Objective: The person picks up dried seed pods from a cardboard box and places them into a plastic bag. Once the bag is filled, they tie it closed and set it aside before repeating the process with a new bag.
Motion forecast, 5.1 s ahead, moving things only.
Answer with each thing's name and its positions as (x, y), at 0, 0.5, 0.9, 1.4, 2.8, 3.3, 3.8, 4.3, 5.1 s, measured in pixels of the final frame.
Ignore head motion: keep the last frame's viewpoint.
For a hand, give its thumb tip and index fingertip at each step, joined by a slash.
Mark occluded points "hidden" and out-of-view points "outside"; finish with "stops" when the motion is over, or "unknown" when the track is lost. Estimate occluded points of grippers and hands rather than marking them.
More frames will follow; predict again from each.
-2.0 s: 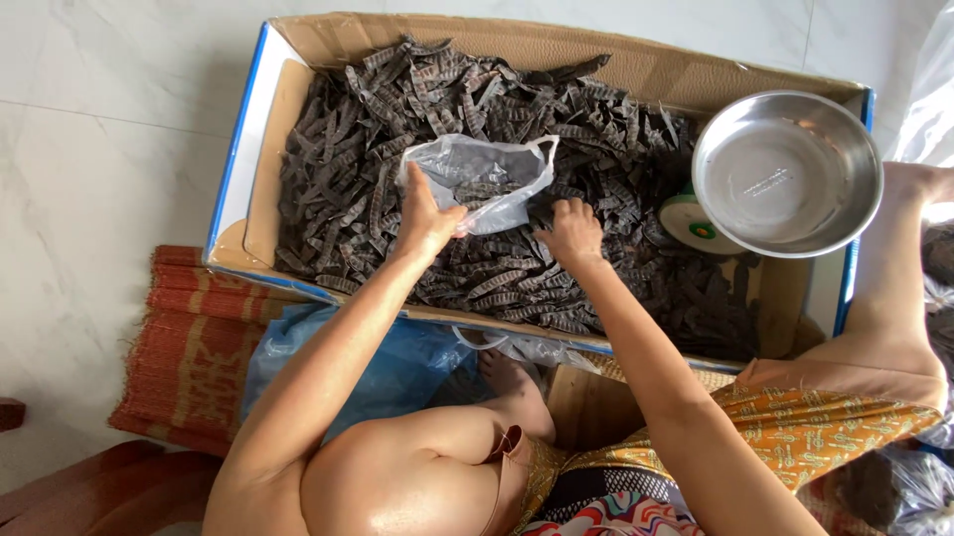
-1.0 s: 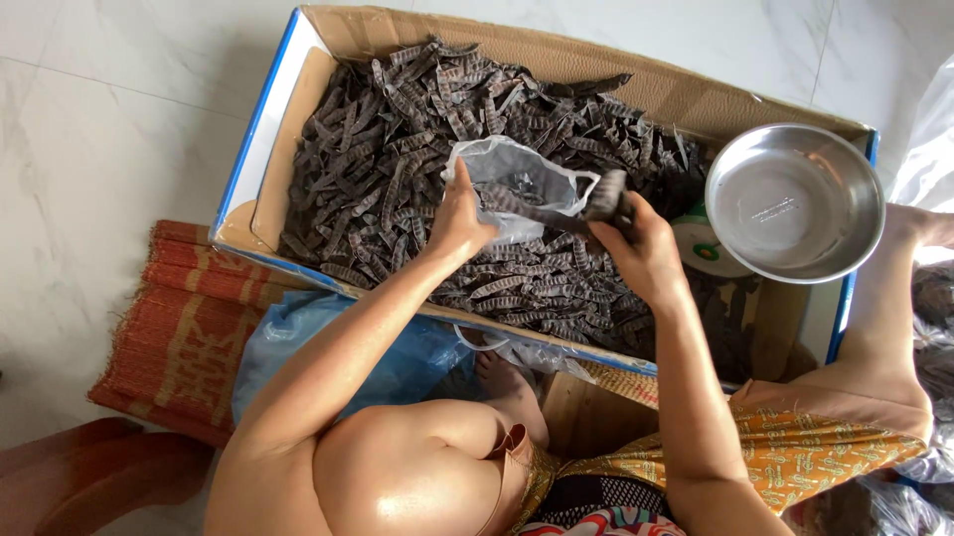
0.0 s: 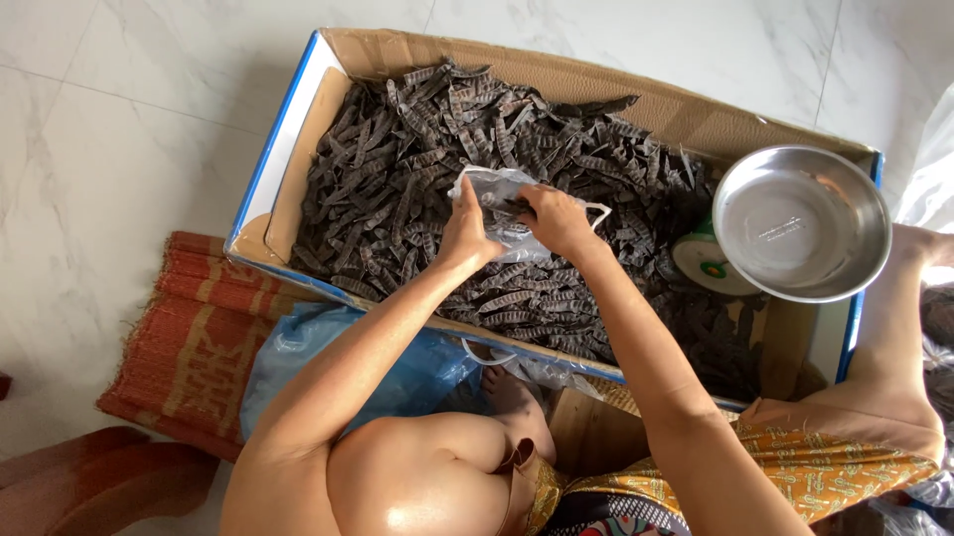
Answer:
small clear plastic bag: (507, 216) (525, 207) (539, 210) (546, 211) (572, 229) (569, 233) (548, 247) (571, 241) (572, 241)
handful of dried seed pods: hidden hidden hidden hidden hidden (585, 303) (565, 227) hidden hidden
left hand: (504, 250)/(458, 174) (497, 230)/(484, 187) (499, 194)/(503, 178) (506, 185)/(497, 153) (527, 200)/(521, 155) (518, 215)/(511, 157) (523, 229)/(516, 166) (522, 224)/(510, 156) (523, 218)/(509, 149)
right hand: (518, 222)/(523, 198) (579, 207)/(577, 196) (618, 211)/(617, 209) (625, 282)/(620, 267) (582, 292)/(578, 283) (586, 317)/(592, 299) (558, 239)/(566, 218) (600, 286)/(600, 278) (588, 312)/(596, 304)

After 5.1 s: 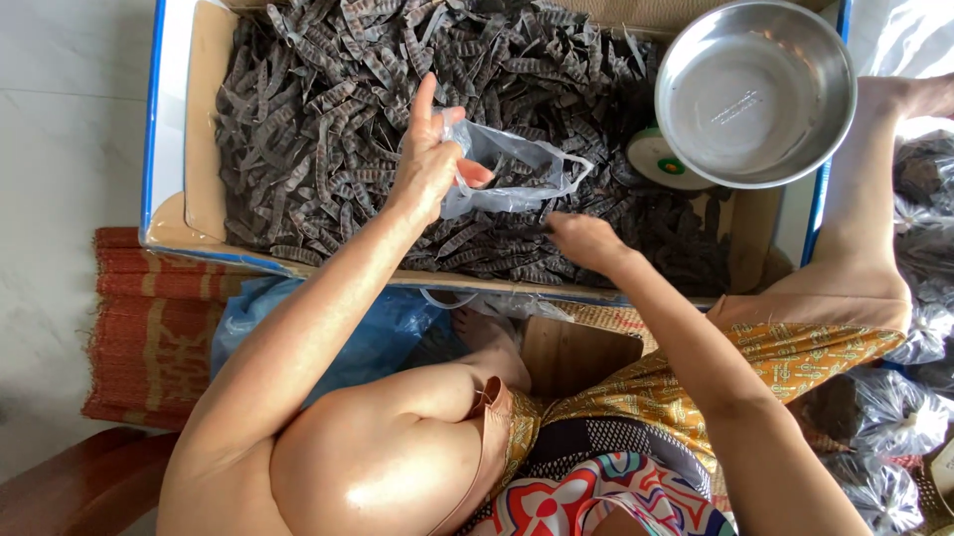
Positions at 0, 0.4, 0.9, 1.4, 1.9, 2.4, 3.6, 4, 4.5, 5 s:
small clear plastic bag: (513, 168) (514, 170) (511, 169) (510, 171) (493, 172) (495, 172) (520, 172) stops
handful of dried seed pods: hidden hidden hidden (596, 134) (507, 171) (495, 115) hidden hidden hidden hidden
right hand: (550, 241)/(557, 231) (535, 267)/(538, 244) (564, 253)/(561, 236) (578, 172)/(577, 154) (510, 187)/(511, 164) (498, 133)/(500, 113) (582, 246)/(593, 238) (593, 221)/(608, 204) (573, 225)/(586, 215) (583, 229)/(618, 207)

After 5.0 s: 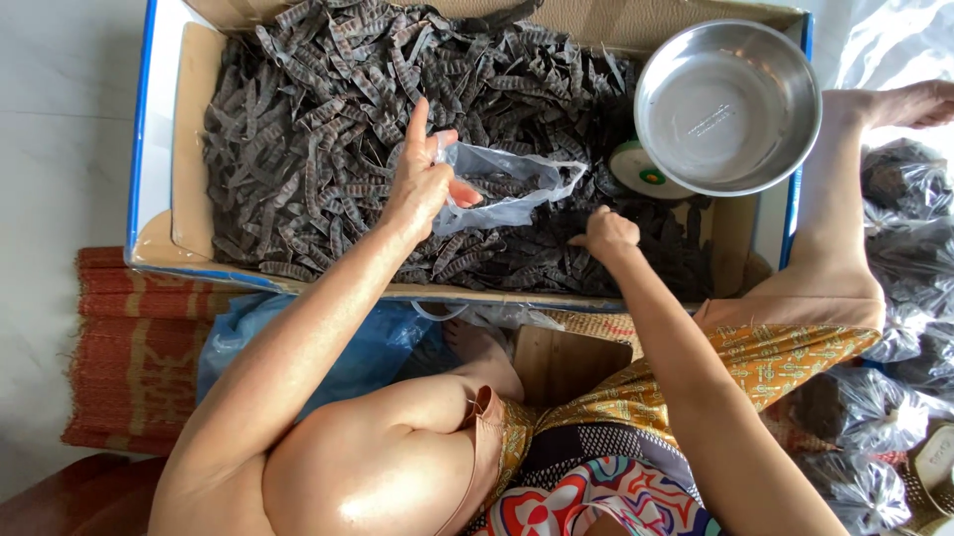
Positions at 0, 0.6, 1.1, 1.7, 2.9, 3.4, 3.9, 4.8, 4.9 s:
small clear plastic bag: (504, 186) (500, 184) (488, 191) (503, 189) (497, 186) (492, 192) (480, 195) (477, 180) (476, 182)
handful of dried seed pods: hidden (598, 226) (489, 159) hidden hidden hidden hidden hidden hidden
handful of dried seed pods: hidden hidden hidden hidden (591, 228) (533, 139) (486, 185) hidden hidden
left hand: (446, 175)/(414, 98) (444, 173)/(411, 98) (445, 177)/(413, 102) (446, 181)/(408, 106) (440, 175)/(401, 100) (446, 180)/(413, 106) (443, 180)/(408, 106) (418, 163)/(367, 93) (420, 163)/(370, 94)
right hand: (572, 240)/(605, 218) (596, 244)/(610, 217) (486, 178)/(480, 165) (554, 241)/(577, 206) (586, 235)/(590, 226) (524, 143)/(530, 127) (491, 195)/(490, 175) (505, 219)/(513, 211) (506, 222)/(513, 219)

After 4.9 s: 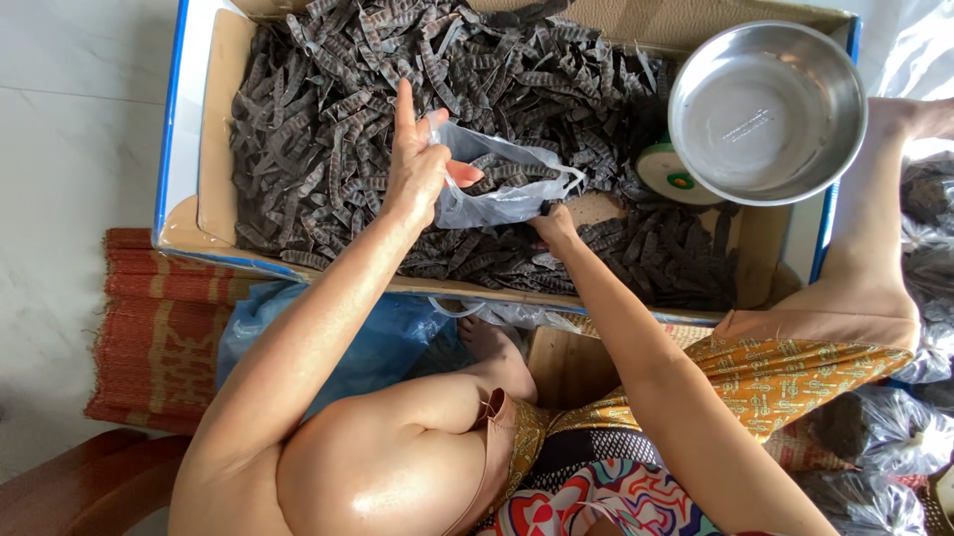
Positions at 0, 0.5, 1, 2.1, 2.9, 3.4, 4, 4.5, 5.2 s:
small clear plastic bag: (499, 177) (554, 172) (526, 208) (528, 205) (531, 212) (533, 211) (534, 209) (530, 211) (519, 218)
handful of dried seed pods: hidden hidden hidden hidden hidden hidden hidden (647, 218) (528, 231)
left hand: (444, 155)/(397, 81) (508, 179)/(472, 98) (466, 196)/(446, 131) (473, 193)/(445, 122) (475, 201)/(448, 128) (475, 199)/(448, 125) (474, 198)/(446, 123) (472, 201)/(444, 125) (483, 204)/(459, 129)
right hand: (524, 217)/(531, 213) (566, 224)/(566, 218) (629, 238)/(629, 223) (595, 250)/(600, 234) (592, 228)/(593, 212) (609, 243)/(596, 218) (611, 238)/(608, 214) (645, 240)/(654, 232) (544, 238)/(531, 223)

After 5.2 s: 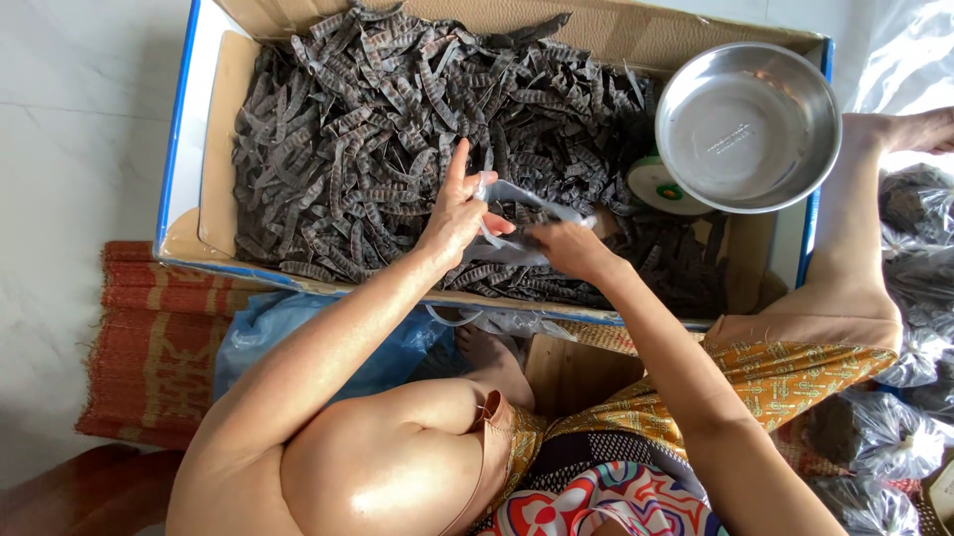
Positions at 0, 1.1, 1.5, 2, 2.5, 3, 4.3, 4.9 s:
small clear plastic bag: (517, 225) (498, 219) (517, 192) (522, 203) (520, 206) (514, 210) (503, 206) (498, 217)
left hand: (482, 211)/(458, 142) (441, 204)/(411, 155) (454, 202)/(421, 153) (460, 215)/(433, 168) (460, 213)/(425, 167) (458, 215)/(417, 170) (442, 208)/(394, 172) (439, 213)/(390, 180)
right hand: (542, 245)/(529, 231) (553, 268)/(568, 221) (549, 265)/(546, 242) (552, 284)/(552, 258) (587, 261)/(576, 245) (578, 208)/(584, 185) (560, 261)/(562, 249) (511, 262)/(528, 237)

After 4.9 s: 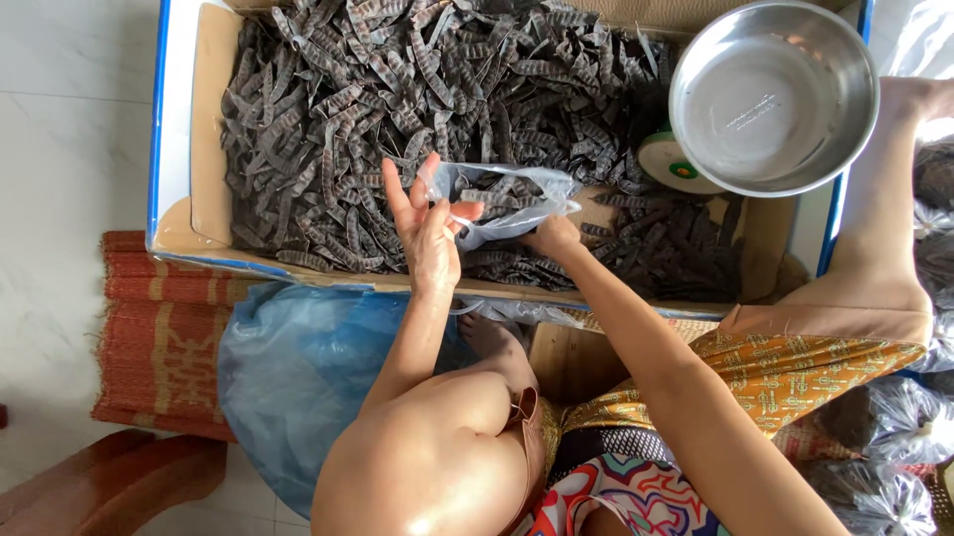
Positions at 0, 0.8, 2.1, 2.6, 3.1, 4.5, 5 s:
small clear plastic bag: (504, 201) (502, 202) (505, 201) (497, 204) (494, 203) (510, 194) (537, 198)
left hand: (439, 197)/(386, 160) (442, 198)/(390, 159) (448, 200)/(403, 154) (433, 197)/(379, 160) (434, 201)/(382, 163) (437, 196)/(392, 154) (467, 200)/(430, 151)
right hand: (515, 241)/(533, 213) (517, 263)/(530, 237) (470, 201)/(465, 182) (550, 207)/(556, 202) (536, 210)/(542, 169) (582, 162)/(582, 163) (568, 247)/(592, 221)

